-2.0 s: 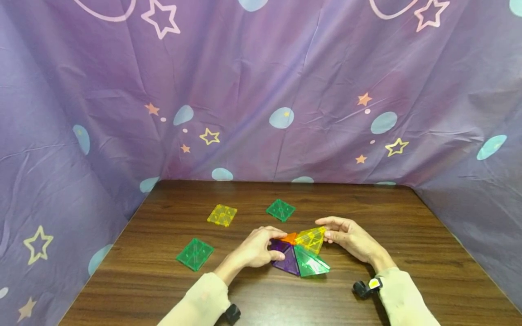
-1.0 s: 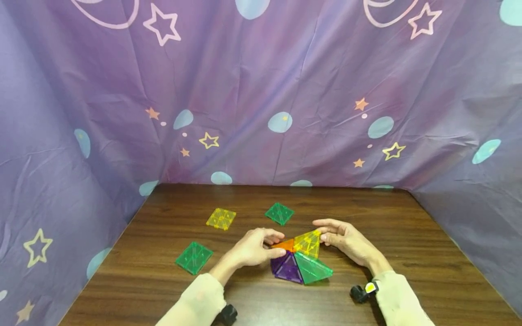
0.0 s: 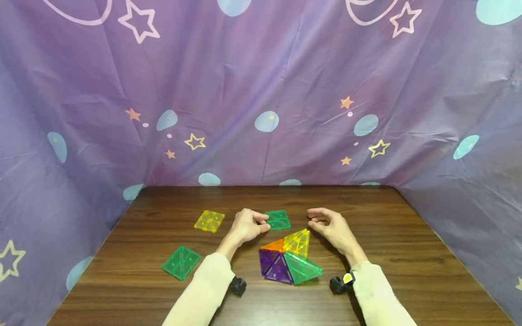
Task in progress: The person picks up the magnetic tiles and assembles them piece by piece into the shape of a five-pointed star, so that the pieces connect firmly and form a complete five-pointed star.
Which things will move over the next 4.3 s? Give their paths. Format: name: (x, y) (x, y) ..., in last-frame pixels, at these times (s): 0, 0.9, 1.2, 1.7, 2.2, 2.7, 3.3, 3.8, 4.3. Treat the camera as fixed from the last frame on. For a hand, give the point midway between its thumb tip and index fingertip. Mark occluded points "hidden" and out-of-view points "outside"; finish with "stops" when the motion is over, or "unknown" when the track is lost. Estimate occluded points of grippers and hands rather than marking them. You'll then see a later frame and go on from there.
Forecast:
multicolored magnetic tile star assembly: (285, 258) (285, 258) (285, 258) (285, 258) (285, 258) (286, 258) (286, 245) (286, 244) (290, 241)
green magnetic tile pair: (277, 220) (286, 223) (286, 221) (282, 226) (279, 225) (264, 227) (264, 235) (264, 233) (269, 230)
left hand: (276, 221) (280, 225) (282, 221) (276, 218) (274, 215) (260, 217) (262, 221) (261, 215) (260, 217)
right hand: (314, 216) (305, 221) (304, 218) (311, 215) (330, 244) (320, 264) (323, 237) (321, 237) (327, 234)

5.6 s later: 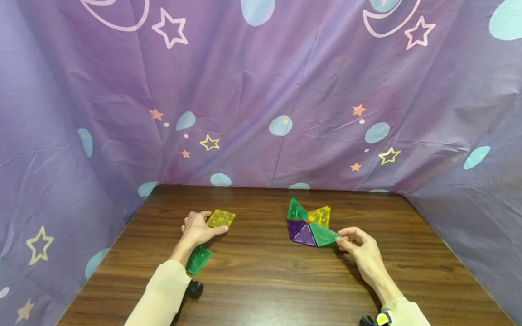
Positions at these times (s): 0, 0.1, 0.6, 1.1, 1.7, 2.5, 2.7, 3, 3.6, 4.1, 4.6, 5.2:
yellow magnetic tile pair: (221, 219) (221, 219) (232, 224) (243, 234) (257, 243) (260, 240) (261, 237) (260, 238) (261, 238) (261, 236) (261, 236) (268, 233)
left hand: (227, 218) (229, 218) (239, 223) (241, 230) (257, 237) (258, 232) (258, 228) (258, 227) (258, 227) (256, 227) (257, 227) (262, 224)
right hand: (342, 233) (342, 233) (338, 224) (289, 227) (274, 239) (278, 235) (279, 235) (278, 235) (278, 236) (301, 208) (356, 208) (328, 213)

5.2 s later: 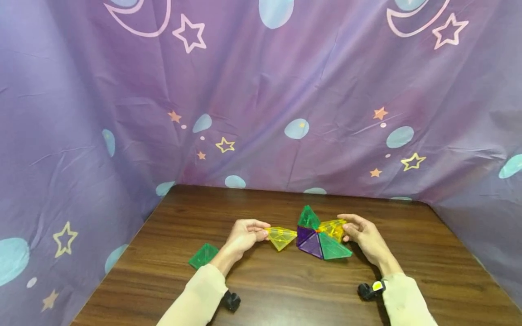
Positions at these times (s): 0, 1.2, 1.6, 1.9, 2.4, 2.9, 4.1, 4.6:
green magnetic tile pair: (308, 217) (307, 220) (315, 214) (319, 211) (319, 211) (319, 211) (326, 214) (326, 214)
yellow magnetic tile pair: (281, 237) (291, 234) (297, 225) (299, 219) (299, 219) (299, 219) (302, 215) (304, 215)
green magnetic tile pair: (204, 256) (204, 256) (204, 256) (204, 256) (204, 256) (212, 259) (268, 245) (268, 246)
left hand: (275, 228) (285, 225) (285, 223) (275, 220) (231, 230) (218, 256) (263, 244) (263, 244)
right hand: (345, 220) (344, 225) (351, 220) (354, 219) (354, 218) (353, 218) (360, 219) (323, 206)

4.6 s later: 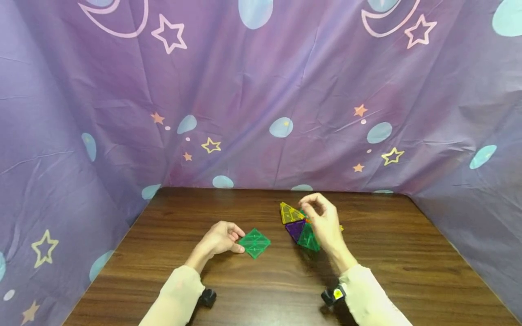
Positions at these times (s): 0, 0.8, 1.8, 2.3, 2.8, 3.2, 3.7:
green magnetic tile pair: (254, 243) (255, 244) (257, 239) (257, 238) (257, 238) (258, 236) (274, 230)
left hand: (252, 242) (253, 243) (255, 231) (253, 231) (253, 230) (253, 229) (270, 224)
right hand: (308, 202) (271, 240) (274, 233) (277, 214) (332, 195) (326, 219) (317, 225)

